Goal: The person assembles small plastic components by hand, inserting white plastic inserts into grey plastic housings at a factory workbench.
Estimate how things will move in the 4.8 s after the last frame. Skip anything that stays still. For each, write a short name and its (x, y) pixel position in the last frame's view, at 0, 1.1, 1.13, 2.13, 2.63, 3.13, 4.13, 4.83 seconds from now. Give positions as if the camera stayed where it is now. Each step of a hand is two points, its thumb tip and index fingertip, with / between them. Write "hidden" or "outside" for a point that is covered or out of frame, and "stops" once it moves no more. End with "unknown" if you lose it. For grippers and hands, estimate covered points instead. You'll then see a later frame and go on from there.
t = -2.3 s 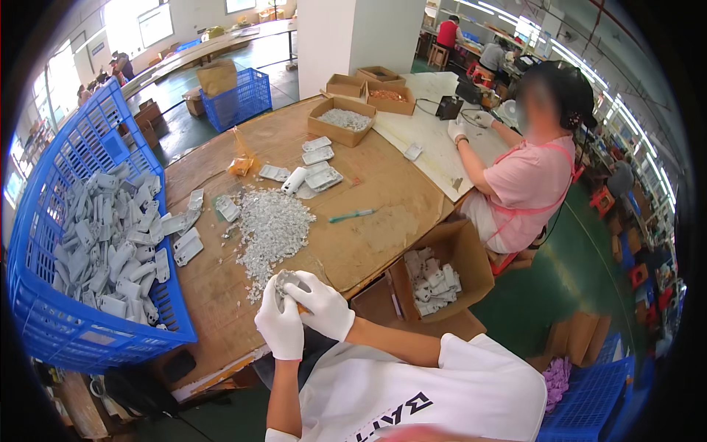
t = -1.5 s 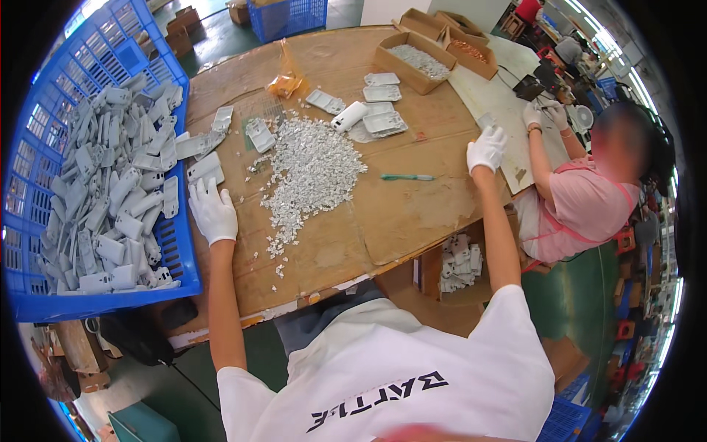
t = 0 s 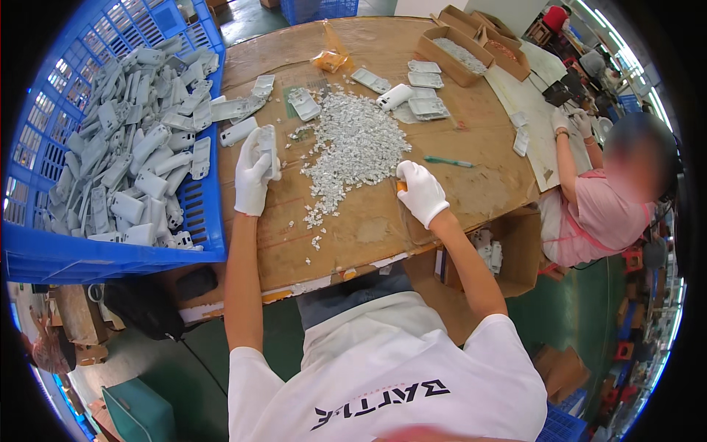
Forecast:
grey plastic housing: (267, 152) (290, 150) (291, 151) (291, 169) (283, 167) (281, 173) (264, 165) (267, 163)
left hand: (269, 157)/(268, 133) (299, 149)/(297, 136) (299, 149)/(298, 136) (295, 165)/(289, 146) (285, 163)/(283, 146) (287, 165)/(285, 154) (273, 159)/(270, 146) (281, 157)/(272, 142)
right hand: (400, 189)/(402, 177) (309, 138)/(298, 112) (310, 140)/(298, 117) (298, 155)/(288, 142) (295, 153)/(284, 136) (296, 160)/(281, 148) (296, 170)/(278, 157) (299, 164)/(282, 153)

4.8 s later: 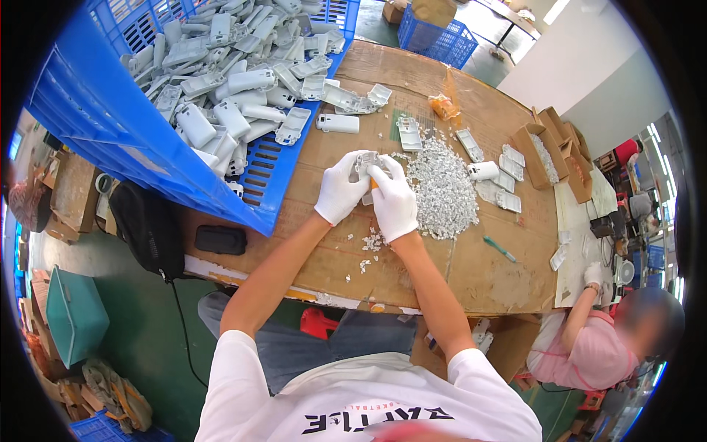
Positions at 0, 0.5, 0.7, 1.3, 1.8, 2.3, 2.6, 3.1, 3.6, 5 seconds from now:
grey plastic housing: (366, 172) (365, 165) (366, 165) (367, 166) (363, 164) (395, 182) (534, 227) (550, 256) stops
grey plastic housing: (338, 123) (338, 123) (338, 123) (338, 123) (338, 123) (338, 123) (349, 124) hidden hidden (370, 230)
left hand: (369, 172)/(368, 153) (370, 170)/(366, 151) (370, 169)/(367, 150) (369, 171)/(366, 152) (364, 169)/(362, 147) (374, 190)/(386, 164) (345, 144)/(348, 120) (350, 149)/(339, 144) (329, 187)/(330, 176) (379, 238)/(373, 217)
right hand: (381, 187)/(372, 168) (376, 188)/(364, 166) (373, 189)/(364, 166) (372, 191)/(366, 165) (372, 193)/(366, 170) (383, 205)/(393, 181) (521, 228)/(527, 225) (481, 239)/(488, 231) (445, 240)/(444, 238) (392, 243)/(386, 236)

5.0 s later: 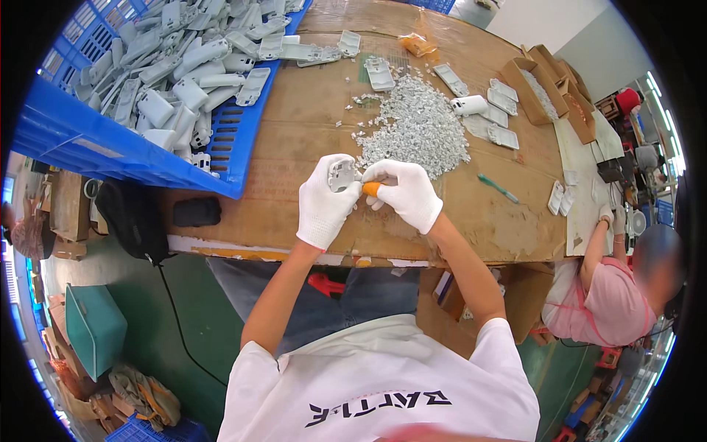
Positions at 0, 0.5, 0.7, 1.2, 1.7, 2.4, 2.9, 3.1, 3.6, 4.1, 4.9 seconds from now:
grey plastic housing: (341, 176) (315, 148) (308, 161) (312, 153) (327, 158) (333, 150) (339, 143) (340, 139) (317, 138) (305, 145) (310, 149)
left hand: (356, 184)/(347, 163) (325, 154)/(311, 136) (318, 155)/(298, 135) (318, 159)/(307, 137) (330, 163)/(324, 144) (331, 155)/(325, 138) (334, 146)/(329, 141) (336, 140)/(329, 136) (299, 137)/(294, 135) (300, 148)/(296, 143) (324, 167)/(312, 142)
right hand: (371, 189)/(364, 182) (333, 152)/(327, 145) (323, 147)/(319, 139) (328, 155)/(324, 145) (336, 150)/(331, 137) (349, 148)/(337, 131) (351, 143)/(339, 135) (351, 137)/(341, 130) (335, 153)/(329, 117) (323, 176)/(314, 147) (319, 179)/(313, 152)

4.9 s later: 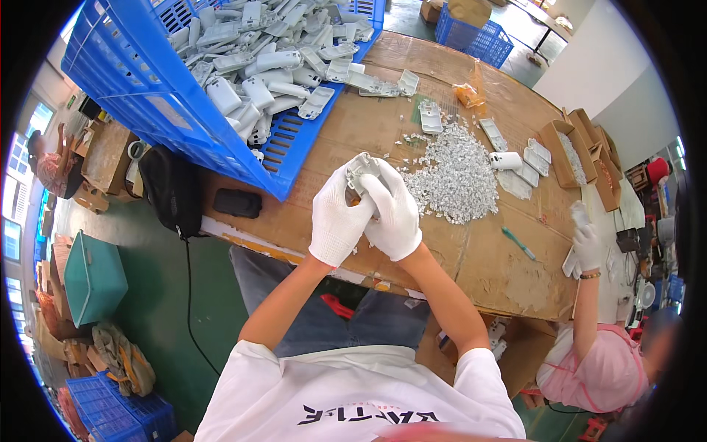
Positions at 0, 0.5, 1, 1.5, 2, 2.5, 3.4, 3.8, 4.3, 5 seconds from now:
grey plastic housing: (361, 173) (365, 173) (368, 174) (477, 183) (569, 258) hidden hidden hidden hidden hidden
grey plastic housing: (431, 117) (431, 117) (431, 117) (431, 117) (431, 117) (431, 117) (431, 113) (417, 142) (403, 161) (414, 166)
left hand: (370, 192)/(364, 168) (373, 190)/(363, 166) (376, 192)/(366, 171) (406, 262)/(427, 245) outside outside (429, 112)/(416, 99) (404, 143)/(411, 122) (401, 166)/(404, 140) (402, 177)/(413, 155)
right hand: (362, 202)/(364, 176) (366, 202)/(361, 174) (366, 199)/(365, 175) (466, 210)/(470, 187) (576, 260)/(582, 254) (546, 228)/(544, 212) (434, 221)/(433, 219) (449, 220)/(446, 214) (414, 171)/(415, 161) (418, 173)/(426, 153)

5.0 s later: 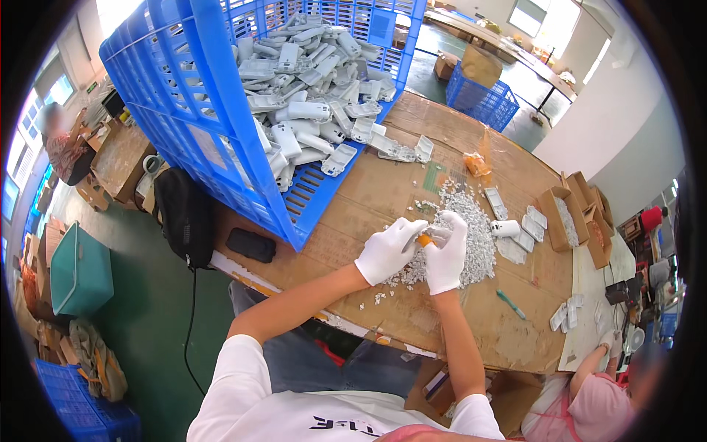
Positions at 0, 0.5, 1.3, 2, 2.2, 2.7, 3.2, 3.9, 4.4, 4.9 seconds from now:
grey plastic housing: (424, 233) (415, 240) (406, 235) (406, 226) (417, 225) (414, 227) (411, 230) (575, 306) hidden hidden
grey plastic housing: (338, 160) (338, 160) (338, 160) (338, 160) (338, 160) (338, 160) (338, 160) (341, 156) (384, 200) (379, 211)
left hand: (411, 241)/(423, 222) (414, 244)/(419, 231) (407, 235)/(410, 226) (406, 229)/(406, 211) (415, 236)/(415, 209) (412, 237)/(409, 207) (406, 240)/(405, 211) (337, 175)/(335, 166) (366, 196)/(374, 176) (376, 208)/(383, 174)
right hand: (426, 238)/(435, 221) (422, 244)/(422, 227) (417, 246)/(422, 223) (397, 256)/(414, 227) (408, 253)/(421, 223) (408, 256)/(412, 228) (401, 256)/(408, 229) (559, 305)/(570, 297) (475, 289)/(477, 282) (471, 287)/(471, 286)

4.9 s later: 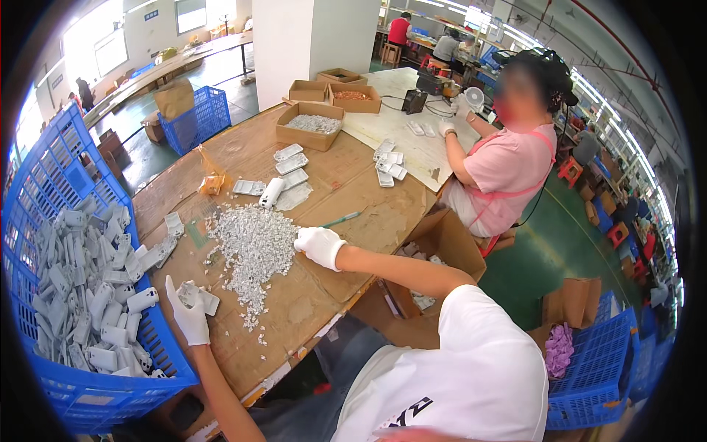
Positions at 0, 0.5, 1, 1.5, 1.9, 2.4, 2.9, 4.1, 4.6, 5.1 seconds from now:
grey plastic housing: (200, 298) (201, 299) (195, 300) (262, 308) (283, 312) (315, 306) (332, 317) (297, 307) (267, 301) (333, 312)
left hand: (197, 298)/(173, 277) (197, 297)/(181, 280) (190, 300)/(174, 281) (262, 307)/(240, 284) (285, 314)/(270, 292) (314, 313)/(310, 290) (327, 319)/(326, 305) (299, 317)/(281, 294) (273, 314)/(256, 287) (332, 319)/(320, 300)
right hand: (304, 250)/(302, 250) (300, 260)/(302, 259) (303, 250)/(301, 250) (287, 297)/(276, 291) (295, 309)/(286, 306) (312, 302)/(301, 288) (337, 311)/(321, 300) (313, 328)/(298, 303) (284, 332)/(267, 296) (338, 341)/(329, 311)

